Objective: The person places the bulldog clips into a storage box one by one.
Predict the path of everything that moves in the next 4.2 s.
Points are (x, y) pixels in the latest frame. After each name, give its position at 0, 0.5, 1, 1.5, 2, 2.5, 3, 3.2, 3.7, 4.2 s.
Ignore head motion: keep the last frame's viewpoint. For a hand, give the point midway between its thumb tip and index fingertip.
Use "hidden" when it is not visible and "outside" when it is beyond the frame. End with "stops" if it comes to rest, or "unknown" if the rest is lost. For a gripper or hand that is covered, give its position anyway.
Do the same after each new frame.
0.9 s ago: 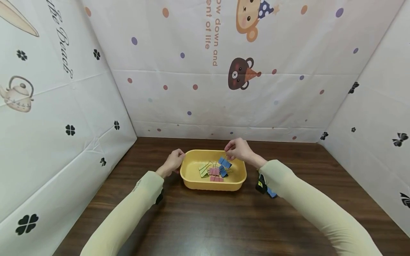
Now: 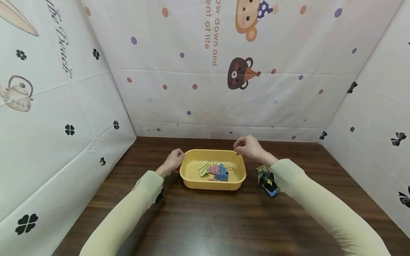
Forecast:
right hand: (236, 149) (261, 148) (283, 161) (287, 173) (287, 172) (283, 165) (281, 161) (281, 162) (281, 160) (280, 157)

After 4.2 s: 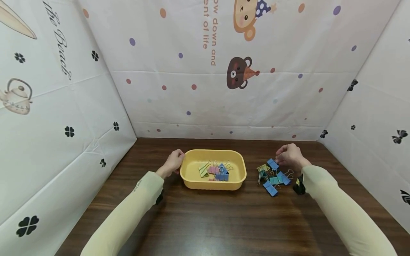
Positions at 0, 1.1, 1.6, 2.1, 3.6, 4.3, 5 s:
blue bulldog clip: (272, 164) (255, 155) (242, 153) (232, 157) (222, 166) stops
right hand: (280, 157) (261, 146) (247, 144) (234, 148) (240, 149) (268, 159) (279, 172)

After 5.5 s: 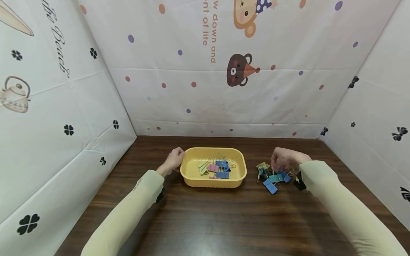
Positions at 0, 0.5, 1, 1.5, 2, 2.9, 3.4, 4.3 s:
teal bulldog clip: (276, 178) (273, 174) (272, 168) (267, 163) (253, 156) (223, 152) (218, 156) (211, 171)
right hand: (278, 171) (275, 166) (275, 160) (272, 155) (258, 148) (227, 145) (219, 148) (235, 145)

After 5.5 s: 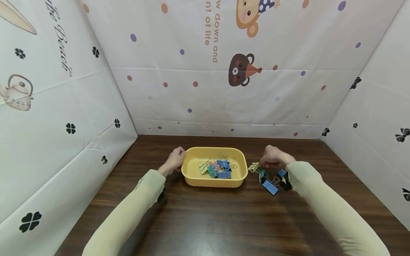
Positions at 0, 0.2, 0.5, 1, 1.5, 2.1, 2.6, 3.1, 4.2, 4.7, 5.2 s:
yellow bulldog clip: (254, 167) (253, 166) (253, 166) (255, 163) (251, 158) (245, 151) (235, 149) (227, 152) (223, 166) stops
right hand: (267, 166) (266, 163) (262, 161) (263, 157) (260, 152) (252, 144) (241, 142) (232, 144) (246, 145) (270, 153) unknown

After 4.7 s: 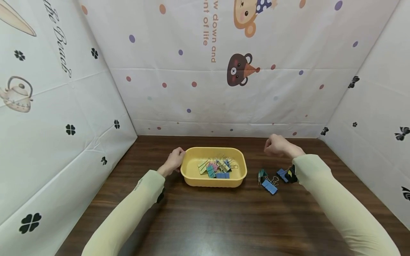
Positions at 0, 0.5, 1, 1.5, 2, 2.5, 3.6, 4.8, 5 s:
blue bulldog clip: (283, 175) (283, 175) (283, 175) (275, 165) (268, 158) (258, 153) (224, 149) (213, 162) (213, 162)

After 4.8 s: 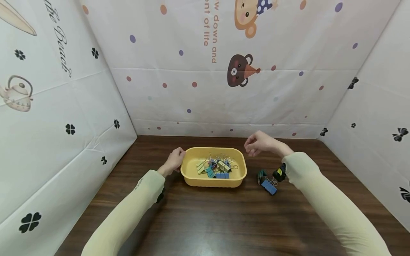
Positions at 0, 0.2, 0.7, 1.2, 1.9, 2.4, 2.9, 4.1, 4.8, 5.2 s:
blue bulldog clip: (269, 187) (269, 187) (269, 187) (269, 188) (269, 178) (261, 164) (250, 155) (233, 155) (235, 174) (235, 174)
right hand: (248, 149) (261, 158) (276, 178) (277, 181) (276, 170) (267, 156) (256, 147) (237, 146) (259, 154) (272, 181)

